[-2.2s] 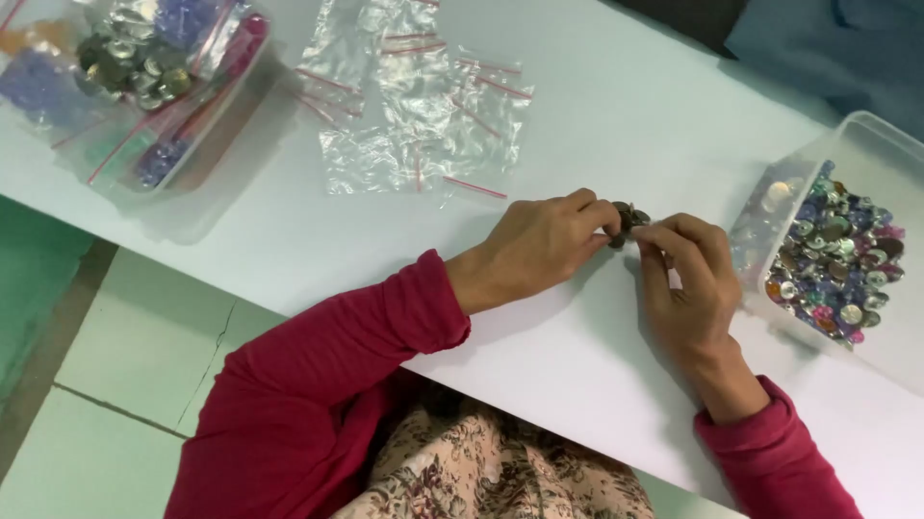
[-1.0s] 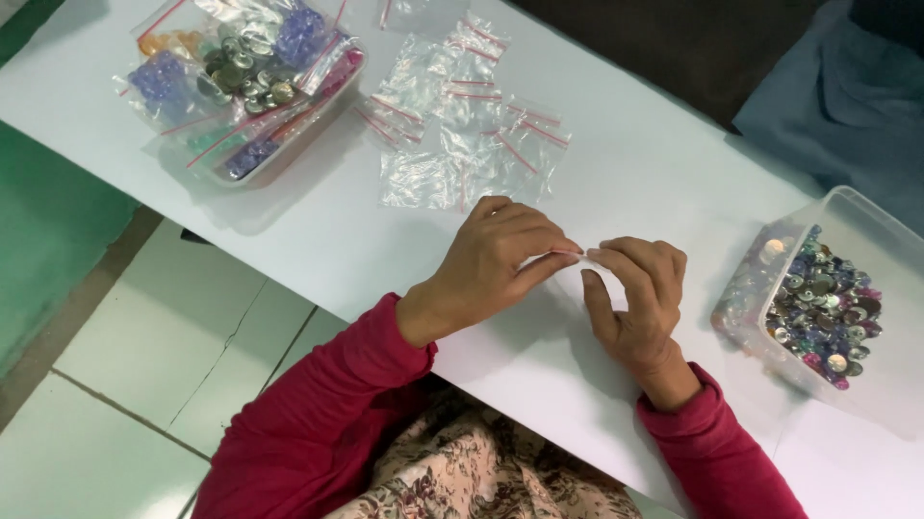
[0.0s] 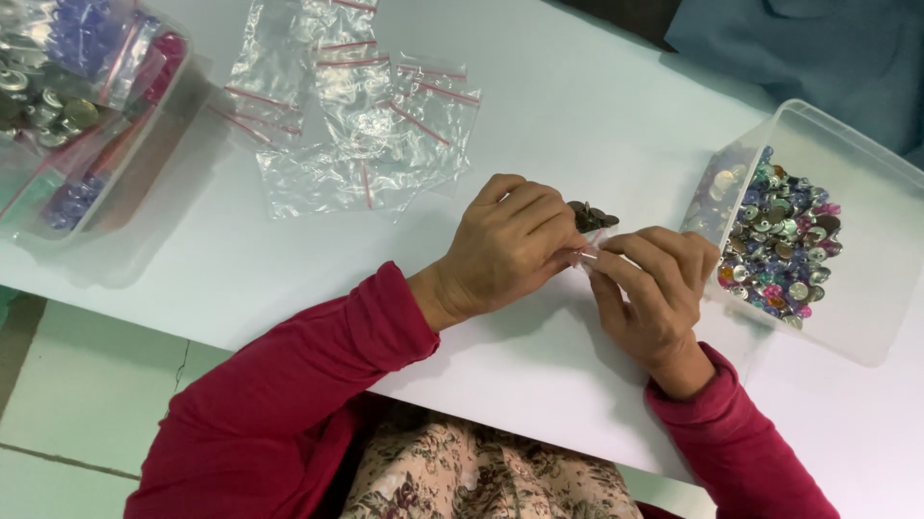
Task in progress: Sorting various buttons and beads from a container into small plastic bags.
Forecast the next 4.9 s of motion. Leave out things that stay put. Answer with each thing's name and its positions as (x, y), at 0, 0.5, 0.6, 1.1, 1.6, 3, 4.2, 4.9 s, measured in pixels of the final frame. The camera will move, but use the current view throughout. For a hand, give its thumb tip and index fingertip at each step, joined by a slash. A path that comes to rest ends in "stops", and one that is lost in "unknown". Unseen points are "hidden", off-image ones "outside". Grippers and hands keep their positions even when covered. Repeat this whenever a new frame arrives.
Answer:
small clear zip bag with red seal: (591, 254) (558, 256) (557, 256) (524, 199) (529, 220) (541, 218) (534, 196) (545, 234)
bunch of dark metal buttons: (591, 218) (591, 218) (591, 218) (591, 218) (578, 224) (577, 220) (574, 220) (577, 235)
left hand: (595, 252)/(569, 245) (576, 304)/(597, 216) (576, 299)/(595, 216) (548, 235)/(565, 167) (546, 253)/(566, 190) (571, 254)/(582, 186) (568, 228)/(571, 154) (569, 269)/(582, 208)
right hand: (585, 257)/(592, 256) (578, 280)/(579, 279) (581, 277)/(579, 277) (641, 225)/(617, 207) (605, 230)/(596, 206) (592, 238)/(582, 225) (564, 245)/(570, 216) (583, 244)/(580, 231)

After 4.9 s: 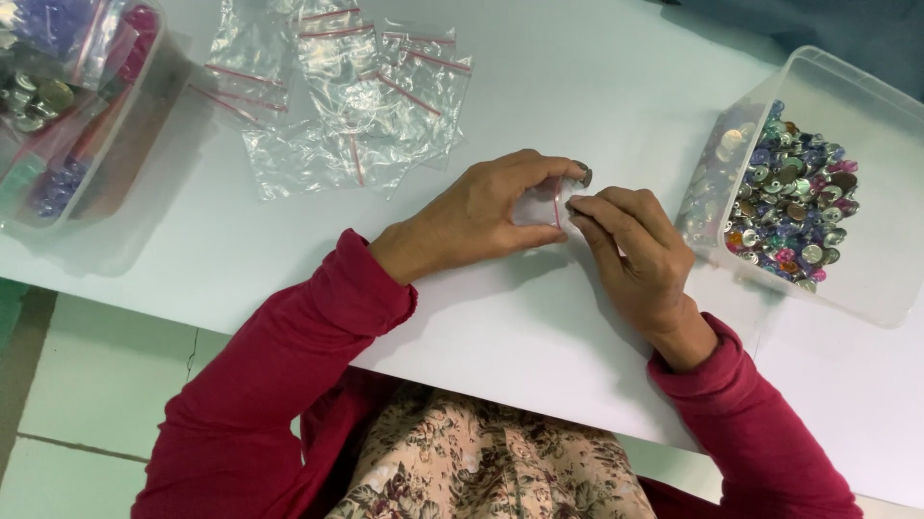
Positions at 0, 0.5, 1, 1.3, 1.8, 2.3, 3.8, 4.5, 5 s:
small clear zip bag with red seal: (541, 205) (543, 196) (540, 191) (544, 202) (539, 189) (546, 206) (596, 195) (583, 177) (591, 190)
bunch of dark metal buttons: (575, 203) hidden hidden hidden hidden hidden (571, 212) (557, 203) (553, 200)
left hand: (567, 239)/(579, 174) (578, 232)/(586, 157) (567, 224)/(580, 158) (569, 235)/(579, 175) (578, 219)/(588, 150) (571, 232)/(586, 173) (553, 213)/(582, 179) (564, 224)/(579, 160) (581, 221)/(582, 191)
right hand: (581, 213)/(577, 199) (613, 186)/(600, 164) (589, 183)/(583, 170) (604, 186)/(592, 173) (610, 195)/(599, 177) (565, 204)/(564, 204) (601, 215)/(636, 173) (582, 209)/(599, 165) (585, 204)/(588, 195)

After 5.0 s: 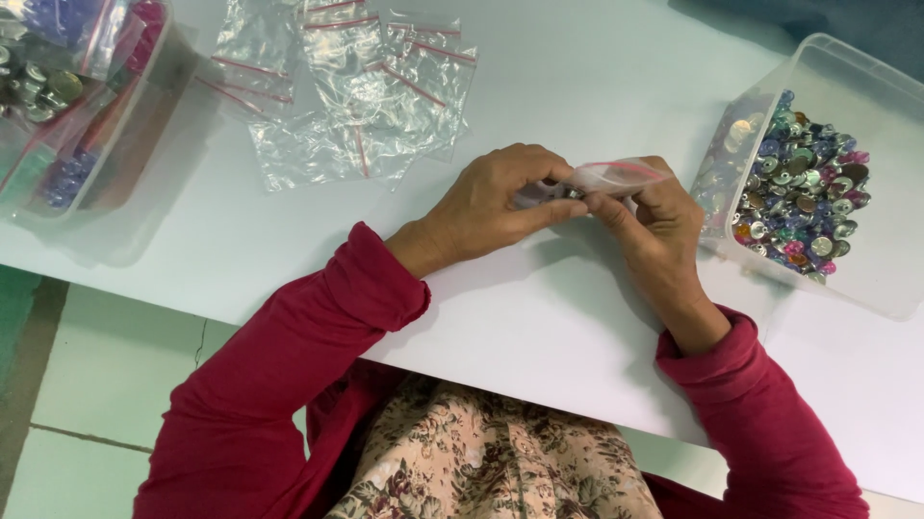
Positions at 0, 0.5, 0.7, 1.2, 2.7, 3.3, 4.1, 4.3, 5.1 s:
bunch of dark metal buttons: (557, 193) (563, 199) (573, 207) (576, 205) (584, 229) (581, 204) (553, 213) (555, 217) (567, 214)
left hand: (585, 214)/(586, 184) (568, 183)/(562, 184) (570, 194)/(559, 192) (573, 192)/(554, 204) (584, 217)/(573, 224) (573, 194)/(570, 197) (568, 188)/(565, 186) (561, 171)/(559, 166) (562, 172)/(563, 170)
right hand: (589, 197)/(592, 188) (588, 192)/(587, 196) (589, 195)/(589, 196) (593, 183)/(588, 185) (601, 180)/(602, 177) (618, 171)/(607, 174) (572, 199)/(575, 203) (570, 199)/(573, 204) (608, 174)/(603, 174)

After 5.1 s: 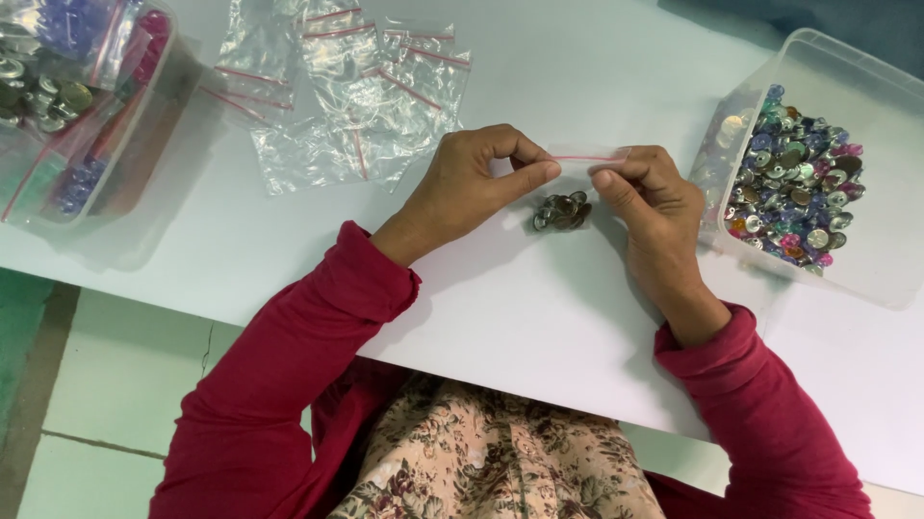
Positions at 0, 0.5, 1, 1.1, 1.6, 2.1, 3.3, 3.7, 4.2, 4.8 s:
small clear zip bag with red seal: (575, 187) (572, 189) (571, 191) (571, 190) (571, 191) (569, 203) (446, 196) (132, 126) outside outside
bunch of dark metal buttons: (560, 212) (557, 210) (555, 211) (555, 210) (555, 211) (552, 226) (448, 244) (176, 173) outside outside
left hand: (554, 171)/(554, 169) (556, 174)/(555, 170) (553, 168)/(550, 160) (552, 167)/(548, 161) (552, 171)/(548, 166) (568, 185)/(564, 183) (405, 154)/(391, 172) (55, 91)/(43, 119) outside (167, 109)/(61, 70)
right hand: (600, 172)/(596, 173) (611, 164)/(607, 161) (612, 165)/(609, 167) (612, 166)/(608, 169) (612, 167)/(608, 164) (555, 211)/(566, 206) (487, 214)/(478, 208) (238, 144)/(231, 77) (54, 7)/outside outside

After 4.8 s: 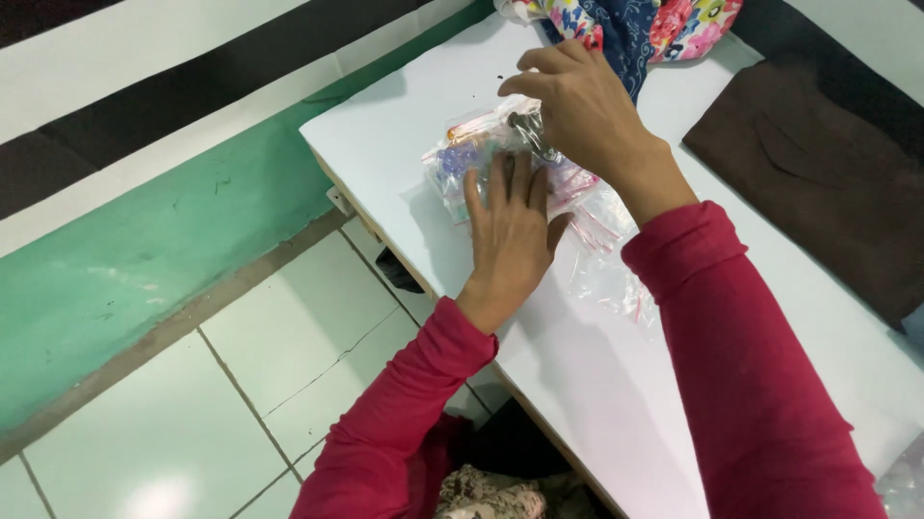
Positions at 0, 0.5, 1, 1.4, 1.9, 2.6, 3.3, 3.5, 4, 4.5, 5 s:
small clear zip bag with red seal: (517, 121) (560, 131) hidden hidden hidden hidden hidden hidden hidden hidden hidden
bunch of dark metal buttons: (530, 130) (556, 141) hidden hidden hidden hidden hidden hidden hidden hidden hidden
left hand: (565, 212)/(540, 169) (637, 265)/(626, 206) outside outside/(911, 474) (918, 493)/outside (890, 471)/(914, 507) (915, 470)/(921, 479) (910, 478)/(922, 485) outside outside outside
right hand: (555, 93)/(506, 92) (851, 193)/(826, 173) outside outside outside outside outside outside outside outside outside

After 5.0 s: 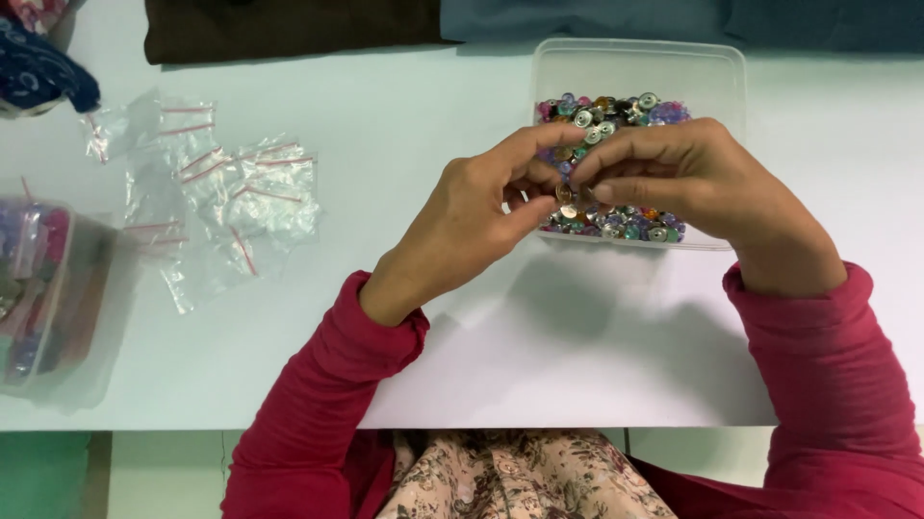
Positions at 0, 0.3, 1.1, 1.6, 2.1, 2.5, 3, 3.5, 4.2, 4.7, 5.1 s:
bronze metal button: (564, 193) (489, 241) (398, 227) (392, 215) stops
bronze metal button: (586, 196) (521, 235) (410, 242) (409, 231) stops
bronze metal button: hidden hidden hidden hidden hidden hidden hidden (505, 201) (423, 218) (382, 227) (382, 227)
bronze metal button: hidden hidden hidden hidden hidden hidden hidden (543, 189) (420, 222) stops
left hand: (554, 201)/(581, 132) (469, 251)/(486, 183) (374, 236)/(392, 194) (555, 184)/(560, 200) (564, 162)/(575, 175) (557, 154)/(572, 161) (567, 143)/(607, 126) (492, 208)/(512, 168) (370, 228)/(385, 198) (558, 198)/(590, 199) (572, 176)/(597, 195)
right hand: (596, 196)/(571, 182) (517, 238)/(495, 225) (423, 254)/(402, 242) (644, 168)/(612, 169) (610, 192)/(596, 188) (607, 199)/(593, 202) (641, 154)/(612, 165) (541, 187)/(529, 179) (423, 231)/(404, 212) (652, 172)/(626, 175) (709, 169)/(695, 189)

